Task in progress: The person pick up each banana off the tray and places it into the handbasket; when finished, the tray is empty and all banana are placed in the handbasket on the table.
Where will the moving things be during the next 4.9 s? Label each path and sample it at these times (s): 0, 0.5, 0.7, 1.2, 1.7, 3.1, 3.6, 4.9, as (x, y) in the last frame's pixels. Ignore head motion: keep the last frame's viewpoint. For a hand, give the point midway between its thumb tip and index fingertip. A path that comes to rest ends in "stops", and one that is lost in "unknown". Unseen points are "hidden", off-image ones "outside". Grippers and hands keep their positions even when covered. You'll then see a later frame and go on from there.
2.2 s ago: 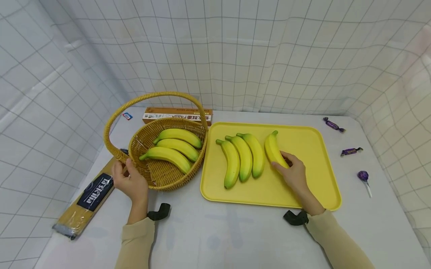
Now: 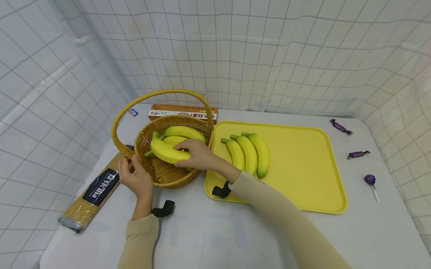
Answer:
yellow banana: (167, 152) (165, 164) (165, 167) stops
right hand: (168, 156) (164, 165) (165, 169) (165, 170) (164, 170) (248, 146) (254, 143) (256, 147)

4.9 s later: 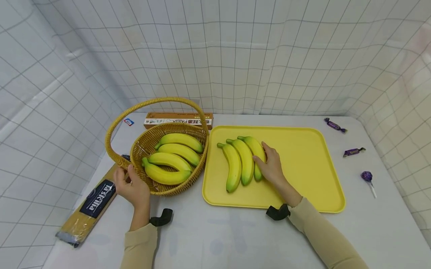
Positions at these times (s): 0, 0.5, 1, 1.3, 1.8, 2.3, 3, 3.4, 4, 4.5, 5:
yellow banana: (258, 152) (259, 152) (261, 151) (259, 149) (248, 146) (220, 141) (180, 133) (176, 130) (178, 132) stops
right hand: (252, 149) (253, 150) (255, 149) (254, 147) (243, 146) (217, 142) (178, 134) (173, 130) (175, 133) stops

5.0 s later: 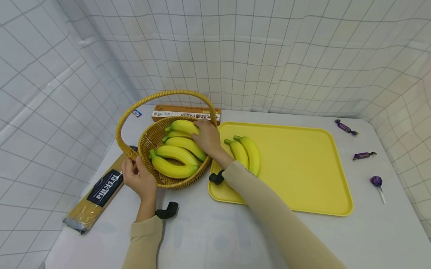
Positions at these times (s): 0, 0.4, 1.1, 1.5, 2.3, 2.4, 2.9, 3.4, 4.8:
right hand: (185, 129) (185, 129) (187, 133) (204, 141) (243, 146) (244, 146) (245, 148) (246, 150) (254, 148)

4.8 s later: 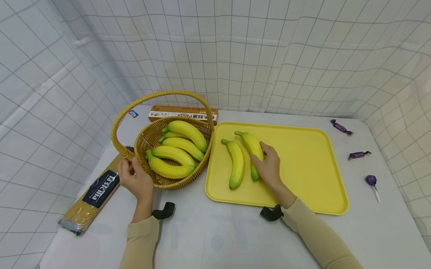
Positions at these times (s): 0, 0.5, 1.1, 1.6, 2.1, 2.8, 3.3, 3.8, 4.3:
yellow banana: (255, 150) (255, 147) (240, 147) (214, 140) (185, 130) (177, 134) stops
right hand: (250, 148) (250, 146) (236, 147) (212, 142) (184, 132) (174, 134) (176, 137) (175, 137) (176, 132)

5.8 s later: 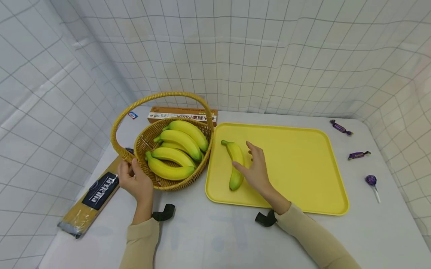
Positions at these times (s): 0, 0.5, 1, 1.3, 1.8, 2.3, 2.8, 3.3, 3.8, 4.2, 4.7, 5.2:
yellow banana: (236, 159) (236, 159) (237, 161) (238, 161) (239, 160) (241, 160) (244, 154) (233, 148) (194, 141) (172, 137) (168, 144) (170, 145)
right hand: (233, 152) (232, 156) (231, 158) (230, 158) (231, 158) (235, 158) (238, 154) (228, 149) (191, 141) (170, 138) (165, 143) (166, 145)

